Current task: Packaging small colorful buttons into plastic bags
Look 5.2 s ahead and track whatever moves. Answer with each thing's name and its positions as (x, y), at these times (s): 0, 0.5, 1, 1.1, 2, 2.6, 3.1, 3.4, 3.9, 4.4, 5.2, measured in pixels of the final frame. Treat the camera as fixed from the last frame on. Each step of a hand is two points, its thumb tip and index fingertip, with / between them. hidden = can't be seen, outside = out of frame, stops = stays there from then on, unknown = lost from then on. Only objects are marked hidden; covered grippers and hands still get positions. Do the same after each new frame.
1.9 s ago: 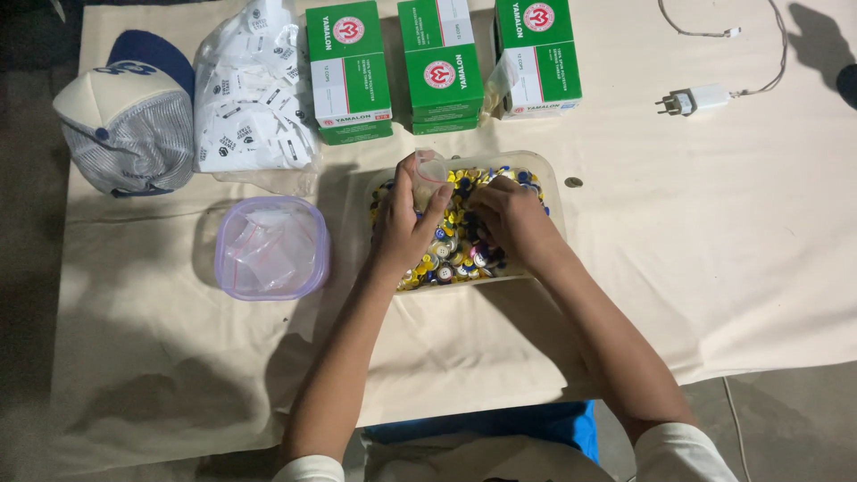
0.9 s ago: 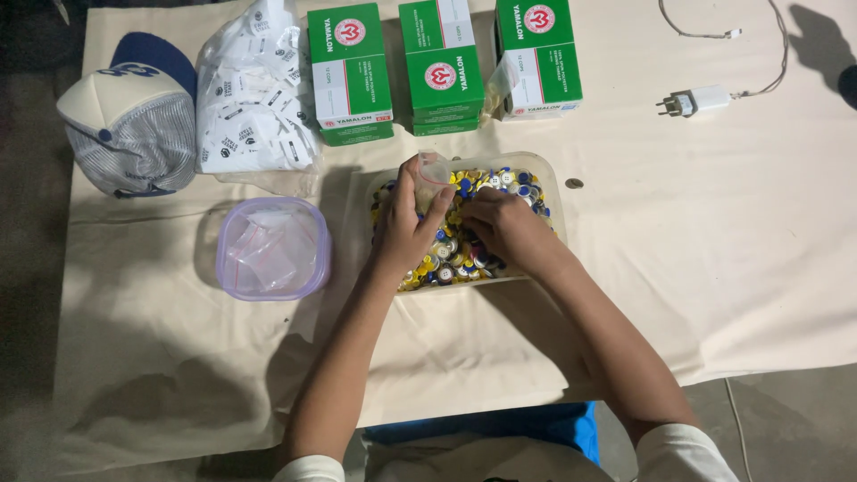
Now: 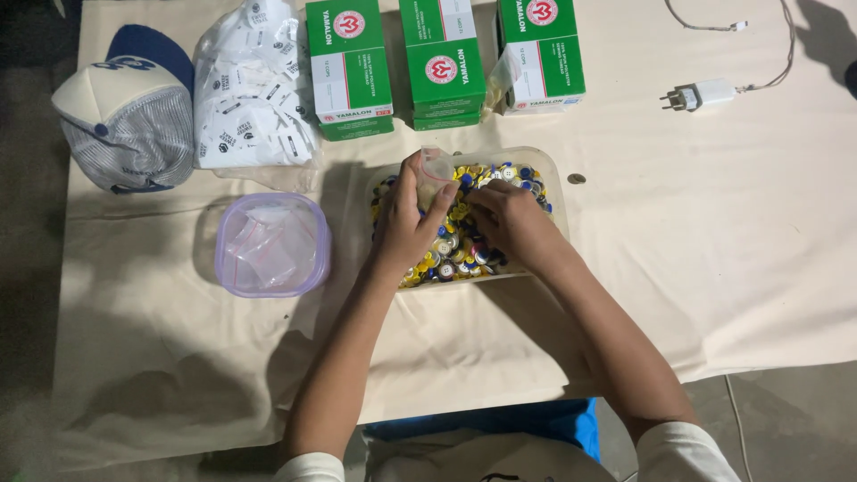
small clear zip bag of pale buttons: (433, 177) (434, 176) (436, 178) (435, 178) (451, 187) (441, 196) (449, 183) (463, 201) (473, 181) (464, 180) (425, 152)
left hand: (451, 185)/(433, 152) (451, 188)/(435, 154) (450, 187)/(435, 151) (451, 187)/(436, 151) (472, 202)/(439, 183) (478, 218)/(446, 185) (479, 218)/(447, 188) (462, 208)/(454, 194) (466, 206)/(455, 200) (462, 201)/(449, 194) (445, 179)/(420, 186)
right hand: (473, 215)/(465, 202) (487, 210)/(495, 198) (480, 204)/(481, 198) (483, 200)/(481, 194) (446, 159)/(451, 138) (465, 217)/(478, 225) (469, 206)/(482, 204) (472, 207)/(475, 200) (462, 204)/(485, 204) (472, 201)/(481, 195) (468, 210)/(464, 192)

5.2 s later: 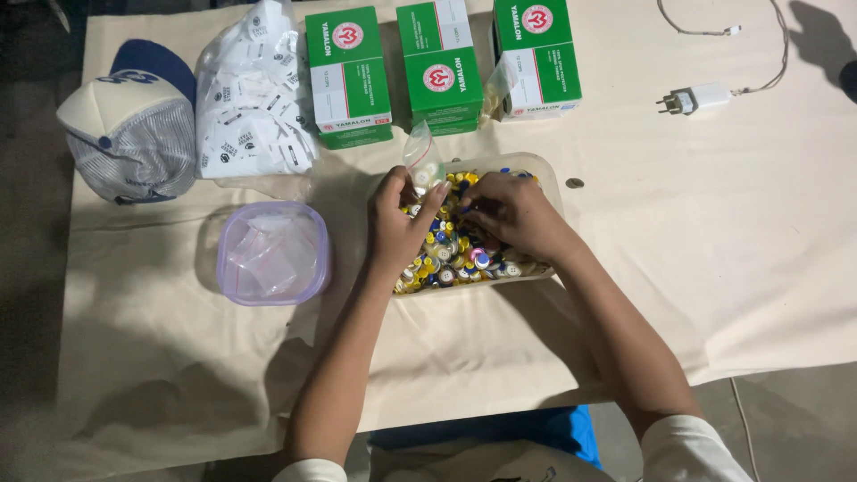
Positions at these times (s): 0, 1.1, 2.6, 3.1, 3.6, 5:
small clear zip bag of pale buttons: (423, 161) (436, 168) (455, 192) (458, 185) (397, 160) (457, 198)
left hand: (443, 187)/(419, 194) (454, 194)/(433, 198) (462, 213)/(442, 213) (476, 214)/(463, 185) (409, 170)/(406, 168) (462, 219)/(457, 176)
right hand: (466, 217)/(462, 200) (490, 207)/(490, 197) (465, 220)/(484, 211) (462, 224)/(468, 210) (492, 202)/(485, 188) (482, 185)/(483, 176)

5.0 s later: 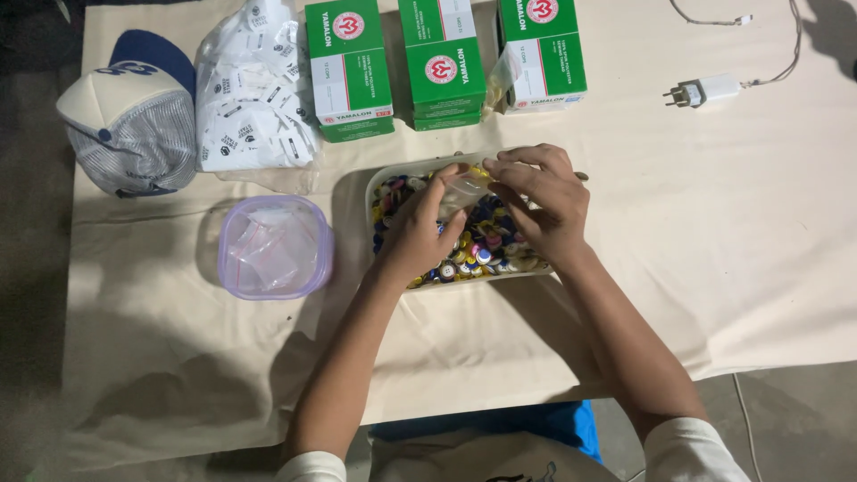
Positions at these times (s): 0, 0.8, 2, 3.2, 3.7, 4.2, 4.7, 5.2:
small clear zip bag of pale buttons: (459, 191) (465, 195) (475, 198) (398, 153) (420, 169) (435, 184) (427, 178) (428, 179)
left hand: (464, 213)/(460, 169) (486, 215)/(468, 206) (477, 216)/(472, 209) (407, 169)/(417, 159) (428, 184)/(437, 165) (442, 187)/(446, 169) (439, 181)/(434, 163) (440, 181)/(433, 163)
right hand: (485, 178)/(486, 170) (478, 199)/(483, 189) (479, 196)/(478, 188) (487, 198)/(483, 188) (492, 184)/(489, 177) (470, 211)/(466, 204) (484, 203)/(479, 201) (468, 210)/(456, 204)

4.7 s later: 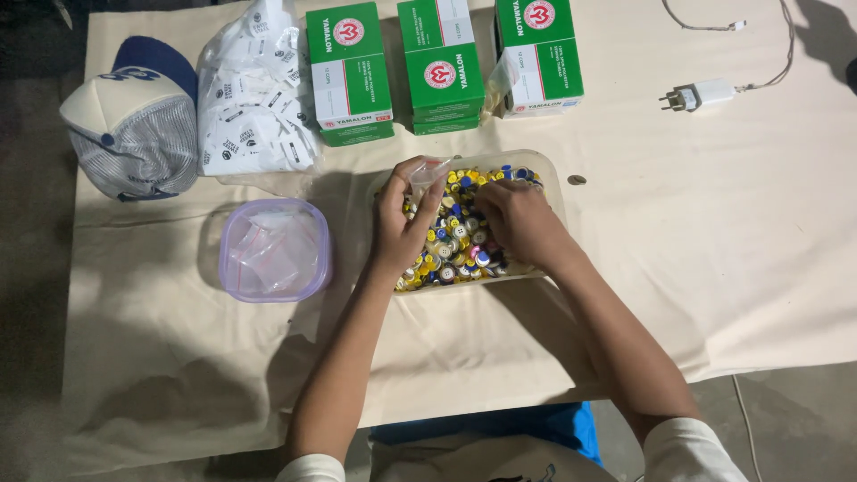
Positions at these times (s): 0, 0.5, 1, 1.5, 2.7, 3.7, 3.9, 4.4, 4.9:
small clear zip bag of pale buttons: (427, 181) (427, 182) (423, 180) (460, 202) (453, 202) (420, 179) (421, 176) (420, 176) (431, 188)
left hand: (439, 184)/(434, 166) (439, 183)/(433, 165) (439, 181)/(429, 156) (470, 212)/(459, 177) (457, 217)/(446, 197) (433, 188)/(432, 179) (437, 191)/(427, 183) (435, 191)/(427, 178) (447, 195)/(433, 167)
right hand: (483, 206)/(478, 203) (467, 212)/(456, 206) (485, 183)/(477, 179) (504, 180)/(488, 165) (457, 218)/(461, 193) (459, 224)/(449, 208) (468, 212)/(453, 194) (476, 192)/(465, 179) (479, 184)/(478, 177)

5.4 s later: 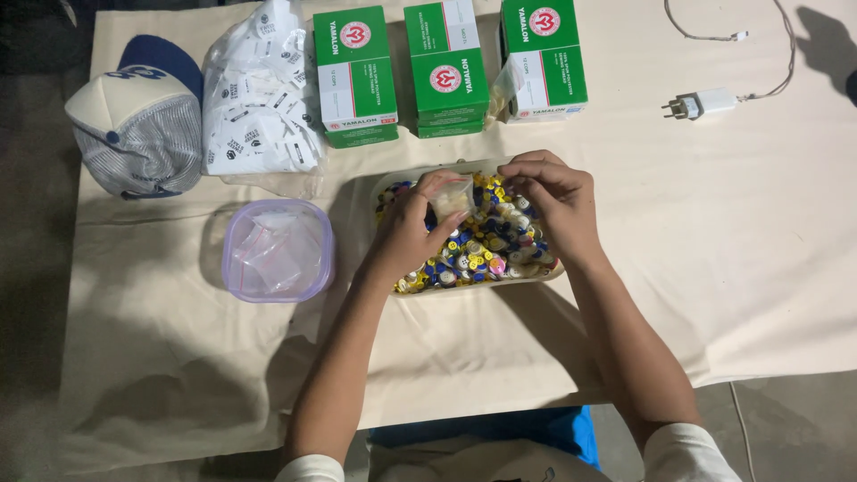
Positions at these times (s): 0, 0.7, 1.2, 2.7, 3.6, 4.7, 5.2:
small clear zip bag of pale buttons: (453, 199) (461, 201) (440, 188) (472, 187) (478, 171) (448, 193) (453, 191)
left hand: (471, 212)/(459, 171) (462, 218)/(457, 184) (450, 195)/(437, 175) (522, 285)/(529, 224) (488, 201)/(465, 163) (458, 197)/(455, 180) (457, 194)/(455, 179)
right hand: (515, 181)/(505, 170) (489, 178)/(486, 165) (484, 221)/(469, 202) (482, 206)/(496, 199) (472, 215)/(474, 195) (478, 213)/(478, 191) (475, 192)/(473, 191)

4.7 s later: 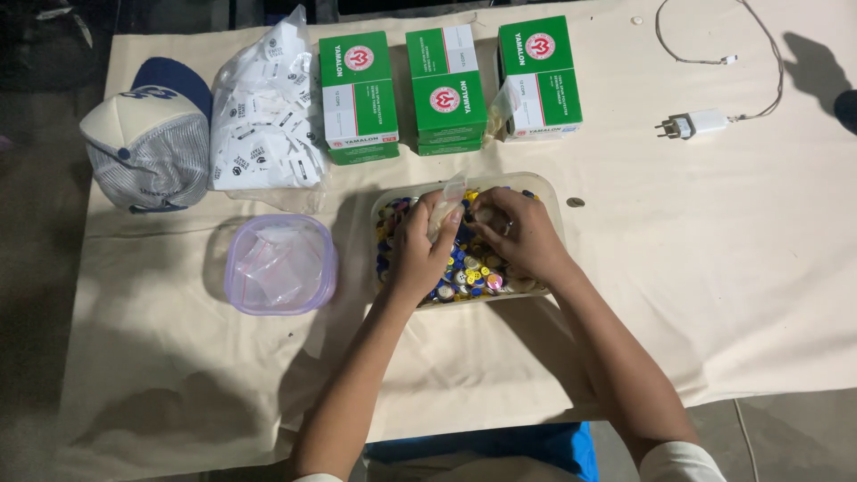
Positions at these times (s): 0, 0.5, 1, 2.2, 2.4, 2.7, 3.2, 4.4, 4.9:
small clear zip bag of pale buttons: (446, 209) (451, 207) (451, 215) (463, 217) (461, 217) (456, 216) (449, 237) (466, 221) (527, 93)
left hand: (456, 212)/(453, 196) (455, 210)/(453, 196) (469, 216)/(452, 193) (469, 232)/(458, 202) (467, 231)/(456, 202) (475, 223)/(457, 209) (475, 233)/(444, 232) (472, 222)/(467, 209) (470, 229)/(461, 202)
right hand: (475, 228)/(475, 207) (472, 208)/(471, 207) (477, 222)/(475, 211) (492, 208)/(477, 198) (490, 206)/(471, 199) (500, 191)/(492, 188) (455, 259)/(470, 252) (482, 217)/(479, 196) (546, 83)/(550, 82)

